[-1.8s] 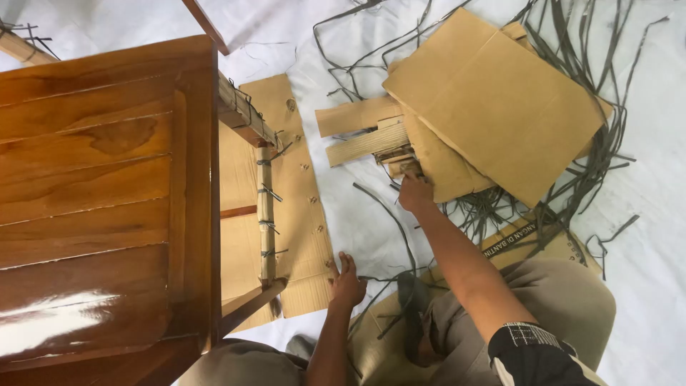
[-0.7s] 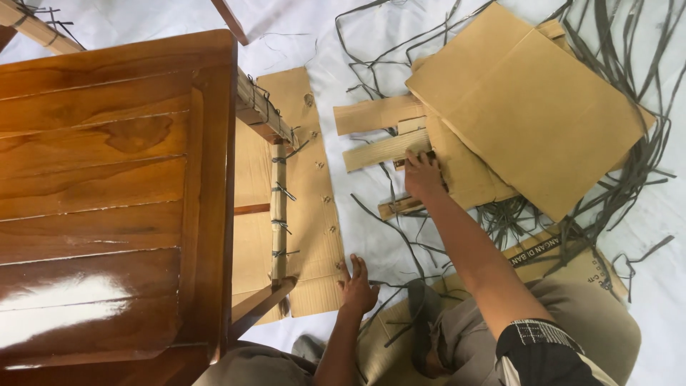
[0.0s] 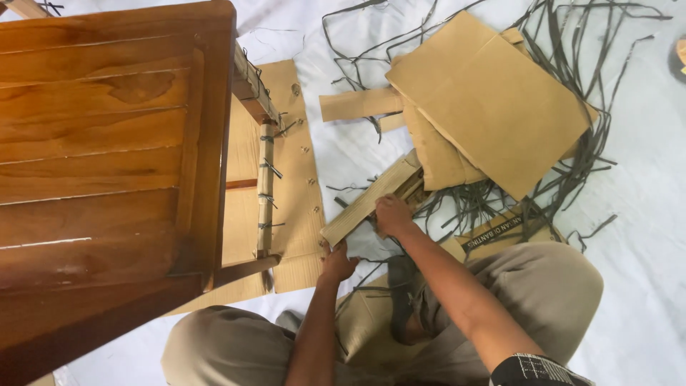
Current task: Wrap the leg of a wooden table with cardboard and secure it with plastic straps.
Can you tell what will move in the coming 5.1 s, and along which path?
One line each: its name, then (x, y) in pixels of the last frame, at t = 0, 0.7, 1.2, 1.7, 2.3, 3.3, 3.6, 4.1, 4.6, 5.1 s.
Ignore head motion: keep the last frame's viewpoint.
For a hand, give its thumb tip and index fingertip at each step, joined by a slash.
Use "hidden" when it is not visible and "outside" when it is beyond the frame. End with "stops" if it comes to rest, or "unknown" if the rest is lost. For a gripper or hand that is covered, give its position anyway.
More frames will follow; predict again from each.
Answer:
brown cardboard strip: (362, 104) (362, 104) (362, 104) (362, 104) (362, 104) (360, 90) (360, 105) (364, 185) (339, 177) (250, 238)
long folded cardboard strip: hidden hidden hidden hidden hidden hidden hidden (403, 164) (357, 156) (357, 156)
left hand: (356, 260)/(343, 240) (355, 245)/(343, 235) (364, 255)/(348, 238) (367, 254)/(347, 242) (362, 249)/(349, 244) (350, 234)/(346, 203) (350, 236)/(347, 205) (347, 232)/(341, 213) (336, 203)/(316, 185) (255, 252)/(242, 249)
right hand: (378, 212)/(379, 210) (382, 205)/(383, 204) (427, 178)/(430, 165) (469, 156)/(469, 158) (482, 155)/(487, 149) (365, 123)/(370, 98) (371, 123)/(361, 94) (365, 180)/(360, 177) (345, 188)/(337, 172) (260, 253)/(250, 223)

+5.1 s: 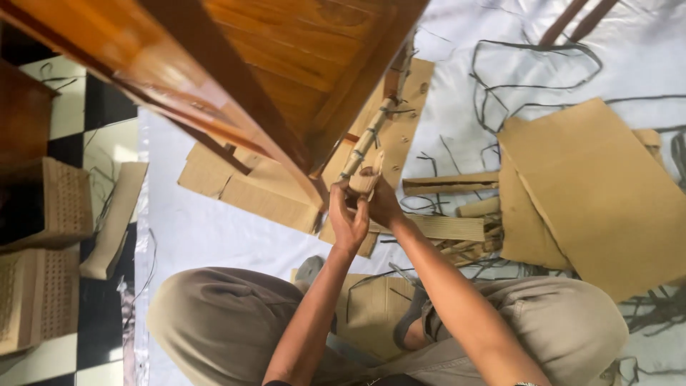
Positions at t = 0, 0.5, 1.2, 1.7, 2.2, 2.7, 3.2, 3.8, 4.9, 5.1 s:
brown cardboard strip: (364, 182) (312, 198) (314, 200) (323, 200) stops
black plastic strap: hidden hidden hidden hidden (409, 244) (440, 269) (439, 266) (436, 265) (389, 205) (368, 208)
left hand: (363, 195)/(358, 185) (308, 207)/(296, 194) (330, 209)/(295, 196) (332, 232)/(332, 238) (403, 246)/(401, 248) (420, 265)/(421, 263) (428, 290)/(429, 271) (429, 270)/(427, 263) (395, 206)/(395, 210) (371, 208)/(372, 211)
right hand: (351, 202)/(360, 174) (312, 209)/(327, 182) (329, 215)/(326, 193) (346, 229)/(361, 200) (417, 236)/(420, 235) (476, 259)/(478, 261) (457, 254)/(462, 246) (454, 263)/(455, 261) (402, 231)/(407, 218) (386, 215)/(385, 215)

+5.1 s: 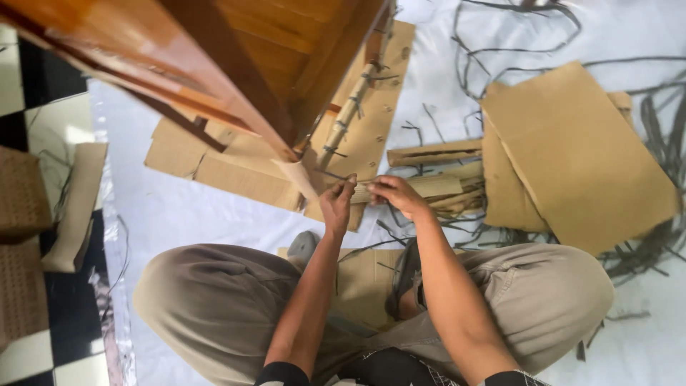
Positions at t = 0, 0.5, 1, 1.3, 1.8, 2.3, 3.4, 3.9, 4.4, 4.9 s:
brown cardboard strip: (303, 177) (306, 167) (302, 168) (297, 172) (293, 176) (286, 170) (270, 175) stops
black plastic strap: (352, 180) (322, 145) (304, 159) (269, 149) (269, 151) (281, 167) (291, 172) stops
left hand: (355, 179)/(356, 183) (314, 171)/(267, 157) (309, 175)/(270, 147) (269, 163)/(257, 145) (270, 151)/(271, 151) (273, 168)/(274, 168) (288, 175)/(287, 177) (298, 176)/(296, 179) (301, 179)/(296, 178) (298, 180)/(288, 173)
right hand: (370, 187)/(369, 187) (325, 148)/(322, 144) (280, 179)/(297, 168) (279, 181)/(295, 168) (284, 177)/(296, 164) (284, 169)/(303, 158) (305, 181)/(303, 178) (304, 193)/(304, 197) (299, 175)/(301, 174) (291, 175)/(294, 175)

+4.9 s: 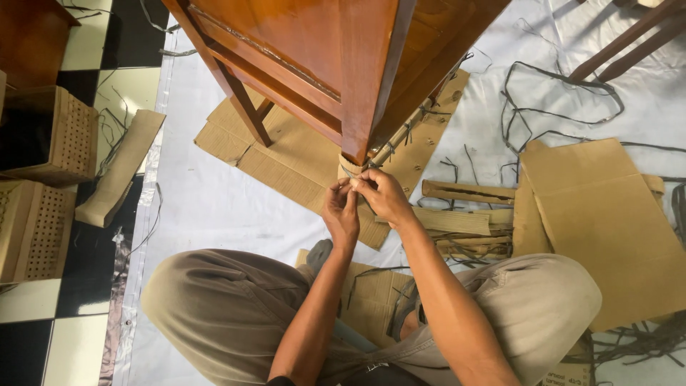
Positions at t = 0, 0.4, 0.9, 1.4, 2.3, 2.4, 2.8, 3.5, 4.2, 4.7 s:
left hand: (356, 189)/(349, 180) (357, 184)/(349, 177) (366, 186)/(364, 186) (351, 177)/(356, 180) (360, 182)/(361, 187) (360, 182)/(361, 189) (362, 182)/(362, 188) (359, 185)/(361, 195) (345, 175)/(354, 182) (355, 196)/(360, 183)
right hand: (353, 183)/(353, 183) (354, 192)/(353, 198) (367, 201)/(368, 203) (371, 204)/(372, 205) (375, 214)/(379, 216) (376, 215)/(382, 218) (365, 202)/(369, 187) (367, 189)/(359, 183) (365, 181)/(370, 185) (365, 193)/(363, 189)

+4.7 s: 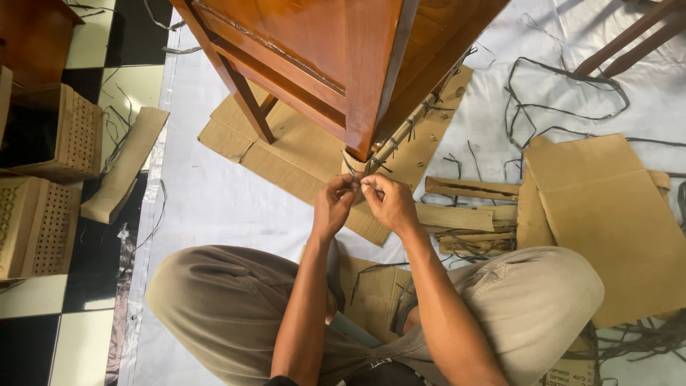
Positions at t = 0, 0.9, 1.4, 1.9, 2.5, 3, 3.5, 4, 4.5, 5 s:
left hand: (355, 193)/(360, 181) (343, 175)/(340, 184) (348, 181)/(349, 195) (340, 167)/(346, 180) (334, 167)/(343, 181) (349, 177)/(356, 184) (359, 180)/(361, 192) (348, 174)/(354, 177) (356, 175)/(356, 181) (359, 174)/(361, 178)
right hand: (365, 191)/(363, 187) (370, 177)/(369, 171) (366, 179)/(362, 174) (371, 176)/(372, 163) (376, 172)/(373, 165) (377, 170)/(374, 167) (364, 181)/(355, 174) (364, 179)/(360, 175) (365, 182)/(361, 179) (367, 177)/(369, 174)

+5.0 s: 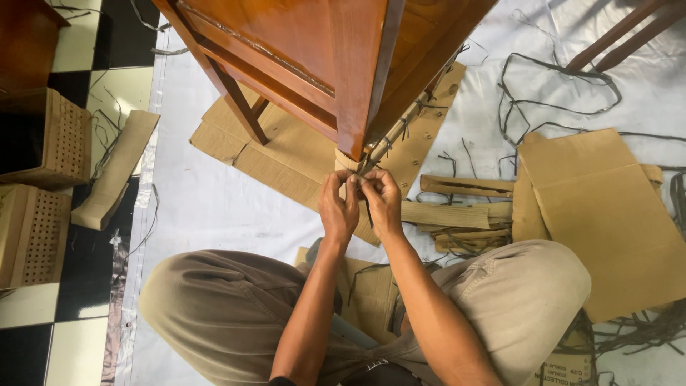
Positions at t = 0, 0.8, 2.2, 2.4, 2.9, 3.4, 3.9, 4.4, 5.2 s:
pale corrugated cardboard strip: (433, 214) (433, 214) (433, 214) (433, 214) (433, 214) (433, 214) (433, 214) (433, 214) (460, 242)
left hand: (352, 175)/(354, 180) (355, 183)/(355, 184) (348, 171)/(347, 171) (350, 171)/(349, 173) (359, 173)/(359, 174) (395, 214)/(391, 214) (404, 252)/(402, 251) (408, 262)/(408, 261) (424, 221)/(426, 210)
right hand: (360, 178)/(363, 175) (362, 185)/(359, 176) (363, 190)/(362, 191) (359, 193)/(359, 194) (358, 199)/(356, 196) (375, 225)/(373, 227) (410, 261)/(410, 257) (437, 245)/(438, 241) (479, 259)/(485, 256)

